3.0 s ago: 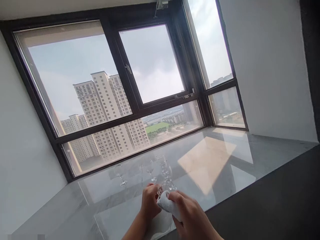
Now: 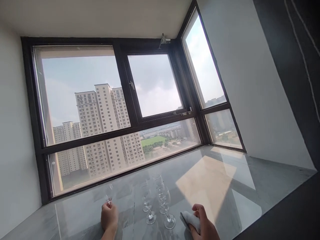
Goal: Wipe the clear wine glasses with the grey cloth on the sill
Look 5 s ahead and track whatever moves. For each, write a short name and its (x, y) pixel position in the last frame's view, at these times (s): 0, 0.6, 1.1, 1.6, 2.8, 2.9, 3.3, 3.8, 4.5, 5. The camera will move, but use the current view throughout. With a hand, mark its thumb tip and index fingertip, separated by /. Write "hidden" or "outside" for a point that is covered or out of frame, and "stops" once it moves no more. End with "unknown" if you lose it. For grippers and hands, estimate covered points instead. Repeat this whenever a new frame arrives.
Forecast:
grey cloth: (190, 221) (180, 232) outside (178, 232) (196, 218) (195, 216) (195, 212) stops
clear wine glass: (109, 198) (159, 234) outside outside (153, 238) (153, 236) (153, 233) (151, 227) (122, 223) (108, 207)
left hand: (111, 201)/(110, 203) outside/(156, 231) outside (156, 235)/outside outside/(158, 226) (157, 239)/(159, 225) (158, 237)/(160, 228) (159, 239)/(161, 223) (127, 238)/(131, 221) (114, 227)/(117, 223)
right hand: (191, 222)/(193, 212) (181, 237)/(181, 218) outside/(173, 233) (185, 238)/(179, 220) (198, 215)/(197, 206) (198, 214)/(197, 206) (197, 210)/(196, 202) stops

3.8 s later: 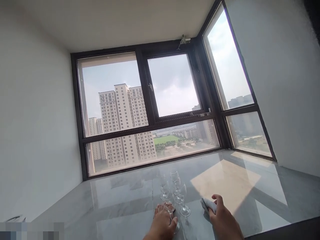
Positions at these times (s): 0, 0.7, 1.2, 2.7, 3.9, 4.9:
clear wine glass: (170, 208) (146, 201) (134, 188) stops
clear wine glass: (164, 183) (164, 183) (164, 183) (164, 183) (152, 199) (131, 204)
left hand: (176, 220)/(177, 209) (149, 214)/(151, 203) (138, 204)/(140, 202) (170, 214)/(168, 202) (156, 236)/(155, 216) (152, 238)/(154, 228)

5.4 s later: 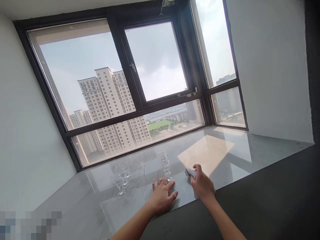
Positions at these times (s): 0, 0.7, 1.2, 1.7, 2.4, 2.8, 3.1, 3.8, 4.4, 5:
grey cloth: (191, 173) (191, 174) (191, 173) (191, 174) (190, 174) (190, 174) (191, 174) (190, 175) (190, 174) (170, 184)
clear wine glass: (167, 171) (137, 167) stops
clear wine glass: (166, 164) (166, 164) (166, 164) (165, 164) (133, 173) stops
clear wine glass: (163, 158) (163, 158) (163, 158) (163, 158) (163, 158) (163, 158) (163, 159) (134, 183) (153, 174) (168, 178)
left hand: (177, 192)/(175, 182) (144, 175)/(143, 172) (142, 177)/(139, 172) (172, 185)/(170, 174) (145, 184)/(144, 180) (151, 188)/(146, 181) (173, 174)/(168, 166) (142, 201)/(140, 192) (154, 184)/(157, 184) (161, 180)/(166, 179)
right hand: (194, 174)/(193, 169) (194, 174)/(193, 169) (194, 175)/(193, 170) (194, 174)/(193, 170) (194, 174)/(192, 170) (194, 174)/(192, 170) (194, 174)/(193, 170) (193, 174)/(192, 169) (193, 175)/(191, 170) (179, 192)/(170, 180)

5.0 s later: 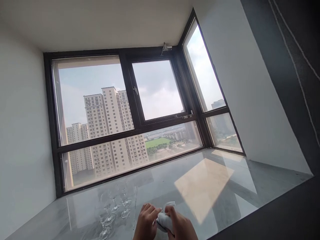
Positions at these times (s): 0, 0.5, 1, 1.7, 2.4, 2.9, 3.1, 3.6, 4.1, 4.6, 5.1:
grey cloth: (166, 220) (186, 206) (185, 211) (184, 218) (189, 208) (189, 211) stops
clear wine glass: (123, 204) (123, 204) (123, 204) (123, 204) (123, 204) (123, 204) (123, 204) (123, 204) (123, 204) (123, 204) (133, 192)
clear wine glass: (162, 212) (172, 219) (167, 206) (173, 218) (151, 207) (152, 207) (153, 205) (161, 190) (160, 183) stops
left hand: (156, 215)/(161, 214) (163, 217)/(163, 218) (160, 212)/(161, 216) (165, 220)/(168, 218) (155, 206)/(155, 207) (157, 208)/(156, 208) (157, 208)/(156, 208) (164, 215)/(164, 202) (142, 194)/(141, 188) (128, 197)/(116, 199) (136, 196)/(131, 190)
right hand: (176, 233)/(166, 215) (189, 209)/(187, 200) (184, 212)/(187, 201) (192, 222)/(186, 206) (192, 208)/(191, 202) (193, 212)/(190, 205) stops

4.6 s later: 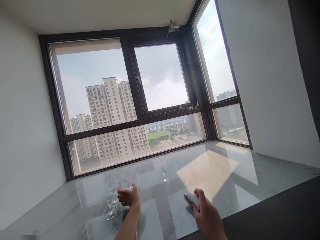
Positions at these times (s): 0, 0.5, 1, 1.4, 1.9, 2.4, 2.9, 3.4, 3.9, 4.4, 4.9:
grey cloth: (192, 201) (192, 200) (179, 203) (189, 192) (189, 196) (186, 200) (193, 196) (193, 198) stops
clear wine glass: (128, 187) (137, 179) (176, 196) (181, 201) (173, 187) (178, 199) (164, 187) (165, 188) (167, 181) stops
left hand: (131, 183)/(120, 185) (139, 183)/(134, 177) (166, 201)/(175, 187) (171, 203)/(178, 192) (165, 192)/(168, 181) (170, 202)/(177, 193) (169, 190)/(168, 188) (168, 196)/(164, 197) (170, 200)/(171, 194) (167, 197)/(169, 188) (121, 202)/(108, 193)
right hand: (195, 201)/(193, 196) (195, 202)/(193, 195) (187, 210)/(180, 198) (191, 192)/(193, 186) (190, 196)/(192, 187) (188, 205)/(188, 192) (195, 196)/(196, 189) (195, 199)/(196, 192) stops

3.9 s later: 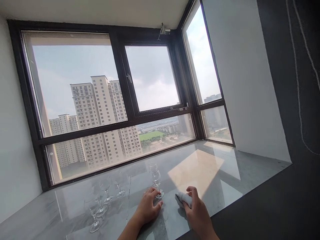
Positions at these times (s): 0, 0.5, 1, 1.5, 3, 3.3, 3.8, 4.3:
grey cloth: (183, 201) (183, 200) (184, 201) (184, 201) (174, 203) (171, 220) (178, 201) (182, 203)
clear wine glass: (93, 217) (93, 217) (93, 217) (92, 215) (154, 208) (157, 227) (149, 212) (153, 209)
left hand: (161, 203)/(162, 196) (158, 200)/(160, 191) (107, 212)/(91, 203) (102, 211)/(91, 210) (150, 219)/(151, 208) (153, 234)/(157, 222) (152, 221)/(155, 213) (157, 216)/(158, 217)
right hand: (186, 199)/(186, 192) (186, 200)/(186, 193) (185, 199)/(185, 193) (185, 200)/(186, 194) (175, 204)/(176, 193) (175, 223)/(171, 206) (178, 202)/(180, 189) (185, 204)/(185, 192)

